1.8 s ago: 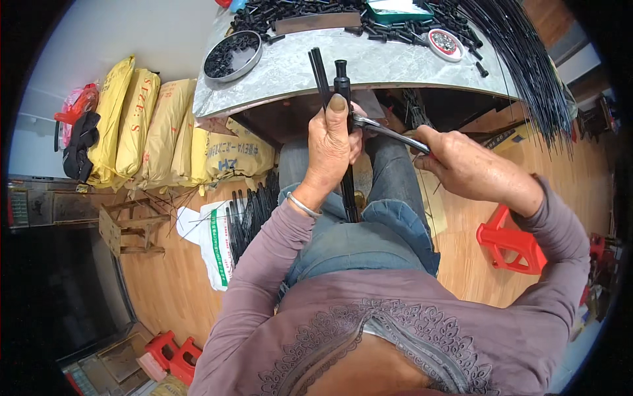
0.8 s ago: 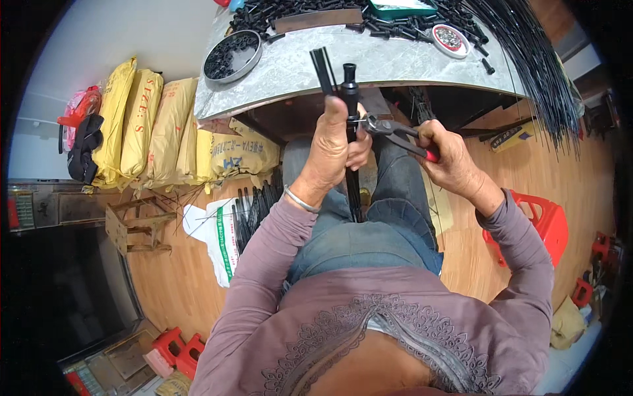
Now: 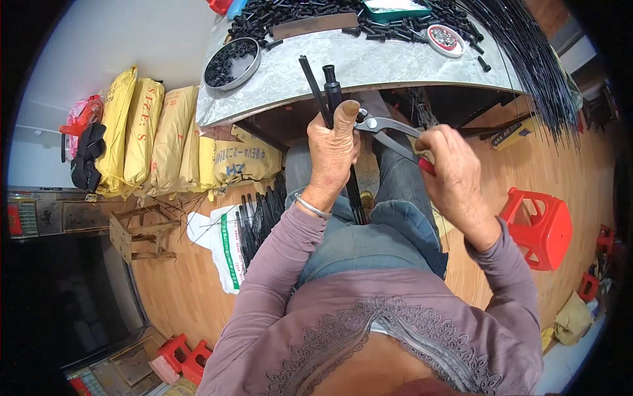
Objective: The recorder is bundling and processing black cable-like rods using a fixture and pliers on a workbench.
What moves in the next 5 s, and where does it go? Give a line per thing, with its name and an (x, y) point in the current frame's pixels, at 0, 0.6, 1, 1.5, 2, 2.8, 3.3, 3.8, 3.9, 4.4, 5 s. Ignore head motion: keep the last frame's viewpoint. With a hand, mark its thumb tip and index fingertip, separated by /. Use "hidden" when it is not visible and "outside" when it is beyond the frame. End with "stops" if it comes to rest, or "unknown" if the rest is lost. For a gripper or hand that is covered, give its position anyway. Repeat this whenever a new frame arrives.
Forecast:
red-handled pincer pliers: (408, 142) (391, 153) (396, 162) (395, 175) (402, 173) (401, 164) (404, 158) (403, 168) (403, 166) (396, 163) (441, 28)
bundle of black umbrella ribs: (339, 141) (343, 138) (342, 140) (343, 140) (341, 142) (331, 143) (331, 143) (338, 142) (338, 141) (342, 137) (344, 124)
left hand: (348, 103)/(354, 124) (346, 97)/(353, 119) (338, 97)/(363, 118) (326, 99)/(362, 120) (339, 108)/(361, 128) (330, 112)/(354, 126) (326, 111)/(356, 129) (331, 106)/(364, 131) (330, 104)/(365, 130) (332, 95)/(367, 123) (330, 80)/(360, 102)
right hand: (429, 161)/(425, 146) (394, 173)/(406, 158) (409, 196)/(410, 183) (406, 200)/(407, 206) (415, 212)/(416, 208) (416, 178)/(420, 185) (409, 192)/(402, 183) (411, 187)/(393, 184) (410, 187)/(393, 187) (392, 180)/(404, 201) (441, 37)/(443, 30)

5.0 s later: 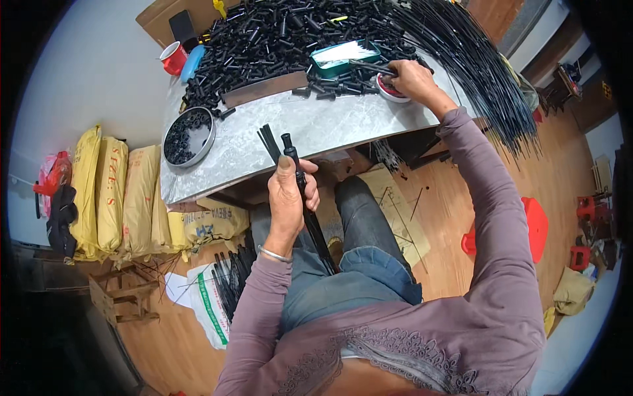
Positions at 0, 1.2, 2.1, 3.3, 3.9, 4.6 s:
red-handled pincer pliers: (388, 69) (289, 193) (294, 206) (282, 212) (327, 271) (341, 274)
bundle of black umbrella ribs: (301, 198) (280, 226) (278, 233) (275, 232) (283, 233) (292, 236)
left hand: (281, 158)/(314, 171) (257, 200)/(290, 184) (257, 207)/(288, 193) (246, 202)/(294, 193) (257, 204)/(312, 212) (265, 208)/(320, 216)
right hand: (389, 79)/(390, 71) (289, 192)/(283, 194) (287, 195)/(287, 199) (287, 202)/(285, 202) (339, 263)/(335, 266) (338, 263)/(352, 275)

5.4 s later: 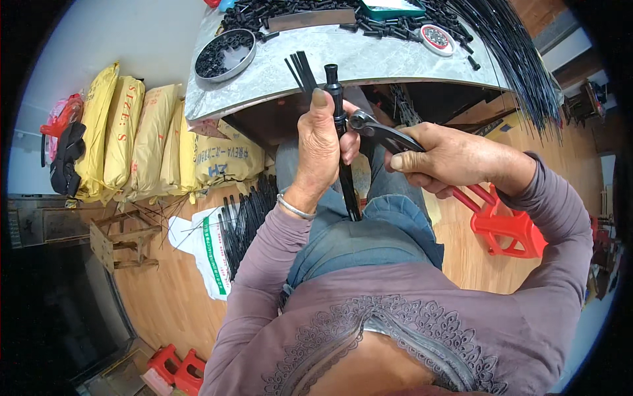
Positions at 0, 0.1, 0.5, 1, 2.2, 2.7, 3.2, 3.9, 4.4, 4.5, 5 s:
red-handled pincer pliers: (413, 152) (411, 153) (376, 72) (388, 52) stops
bundle of black umbrella ribs: (338, 139) (340, 138) (316, 136) (255, 0) (369, 153) (364, 160) (365, 152) (341, 148) (340, 136) (343, 137) (349, 144)
thin metal wire: hidden hidden hidden hidden (361, 98) (380, 106) (388, 91) (347, 103) (333, 90) (335, 90) (346, 96)
left hand: (315, 92)/(359, 118) (316, 93)/(360, 120) (308, 75)/(317, 90) outside (378, 118)/(377, 107) (357, 102)/(359, 125) (363, 86)/(365, 107) (239, 45)/(232, 43) (245, 34)/(233, 33) (275, 33)/(270, 32) (325, 83)/(342, 81)
right hand: (388, 165)/(400, 172) (385, 163)/(400, 170) (367, 85)/(385, 72) (367, 61)/(377, 46) (362, 145)/(367, 135) (365, 145)/(369, 139) (363, 126)/(365, 123) (337, 127)/(340, 128) (334, 111)/(338, 116) (337, 110)/(340, 115) (342, 120)/(340, 122)

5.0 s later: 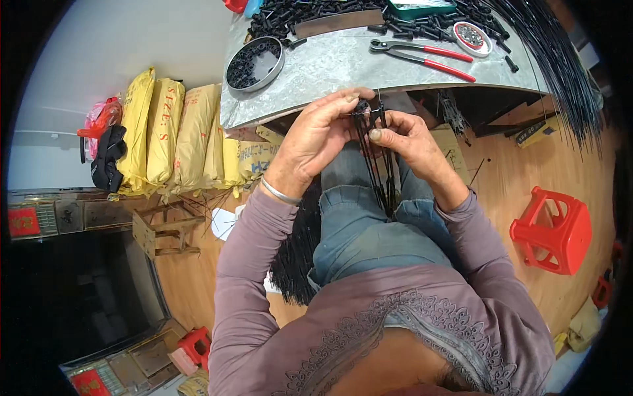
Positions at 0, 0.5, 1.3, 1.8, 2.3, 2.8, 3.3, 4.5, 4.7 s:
bundle of black umbrella ribs: (378, 158) (382, 158) (382, 156) (388, 156) (388, 159) (395, 169) (386, 160) (374, 174) (375, 176)
thin metal wire: (376, 108) (379, 107) (379, 105) (383, 98) (380, 99) (386, 107) (382, 96) (366, 122) (366, 123)
small black plastic notched cap: (361, 105) (362, 109) (364, 103) (372, 101) (370, 108) (382, 126) (372, 104) (343, 127) (343, 132)
left hand: (351, 99)/(370, 94) (356, 98)/(362, 96) (359, 94)/(365, 94) (378, 108)/(374, 96) (376, 120)/(373, 101) (381, 135)/(383, 113) (366, 101)/(362, 89) (367, 132)/(358, 128) (369, 136)/(360, 133)
right hand: (372, 134)/(372, 134) (373, 137)/(372, 136) (371, 136)/(374, 138) (372, 130)/(374, 134) (377, 133)/(379, 139) (382, 149)/(390, 149) (370, 129)/(383, 131) (367, 146)/(377, 156) (365, 152)/(377, 160)

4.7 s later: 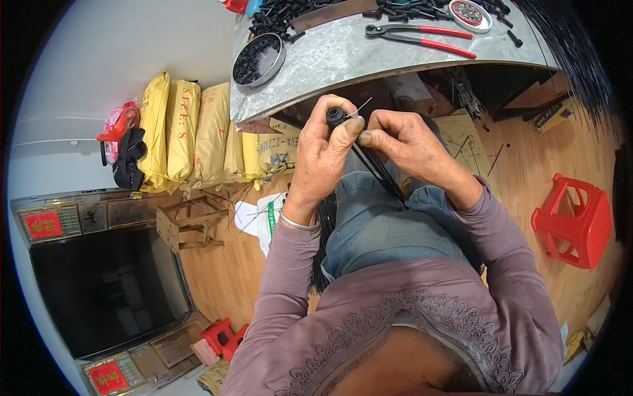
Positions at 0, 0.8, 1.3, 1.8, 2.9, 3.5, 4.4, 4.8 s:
red-handled pincer pliers: (420, 37) (420, 37) (420, 37) (416, 35) (409, 153) (398, 144) (435, 160) (422, 183)
bundle of black umbrella ribs: (372, 158) (349, 160) (350, 162) (355, 163) (362, 168) (362, 170) (362, 182) (363, 186)
thin metal wire: (360, 107) (323, 109) (322, 125) (338, 115) hidden hidden hidden (376, 165)
small black plastic notched cap: (335, 117) (312, 123) (316, 125) (324, 122) hidden (331, 133) hidden hidden
left hand: (360, 118)/(354, 117) (274, 118)/(326, 120) (281, 117)/(327, 129) (292, 116)/(346, 118) (314, 106)/(360, 120) (299, 115)/(344, 129) (329, 127)/(373, 143) (332, 137)/(380, 155)
right hand: (363, 135)/(376, 143) (340, 110)/(337, 93) (340, 112)/(341, 106) (417, 41)/(425, 32) (411, 184)/(414, 172) (410, 170)/(401, 142) (443, 190)/(445, 175) (416, 190)/(432, 210)

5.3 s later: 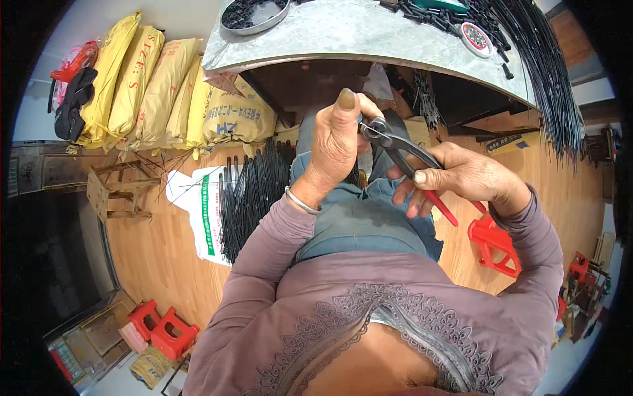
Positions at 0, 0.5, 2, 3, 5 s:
red-handled pincer pliers: (419, 166) (422, 160) (434, 81) (492, 35) (347, 89)
bundle of black umbrella ribs: (357, 160) (358, 156) (357, 144) (363, 118) (330, 141)
small black plastic notched cap: hidden hidden (335, 103) (345, 86) (323, 99)
left hand: (346, 89)/(380, 126) (350, 86)/(380, 129) (313, 75)/(354, 105) (327, 68)/(368, 92) (302, 95)/(336, 74)
right hand: (414, 180)/(394, 178) (416, 178)/(402, 177) (432, 90)/(431, 85) (468, 21)/(475, 34) (336, 91)/(334, 99)

